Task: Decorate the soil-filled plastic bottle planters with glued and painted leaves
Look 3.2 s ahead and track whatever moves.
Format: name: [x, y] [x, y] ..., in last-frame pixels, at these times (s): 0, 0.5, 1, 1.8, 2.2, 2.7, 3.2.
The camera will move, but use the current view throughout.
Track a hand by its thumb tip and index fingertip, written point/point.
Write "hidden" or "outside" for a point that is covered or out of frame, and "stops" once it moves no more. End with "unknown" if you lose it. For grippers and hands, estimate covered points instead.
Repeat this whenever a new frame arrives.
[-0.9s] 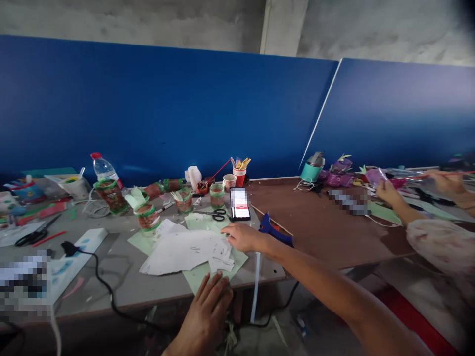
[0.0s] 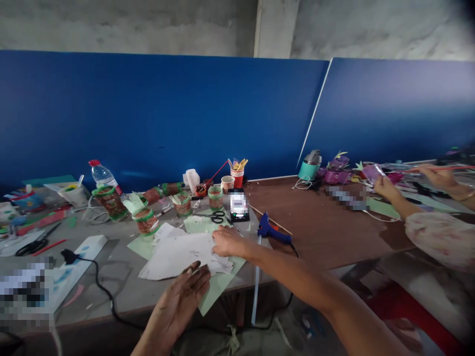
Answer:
left hand: [194, 270]/[197, 261] [199, 270]/[199, 260] [198, 269]/[201, 260] [198, 269]/[201, 260] [198, 269]/[203, 263] [202, 267]/[205, 261] [206, 266]/[205, 259]
right hand: [213, 250]/[214, 241] [249, 206]/[245, 203] [243, 212]/[238, 209] [227, 228]/[223, 228] [223, 238]/[219, 237] [219, 238]/[216, 236] [221, 235]/[217, 234]

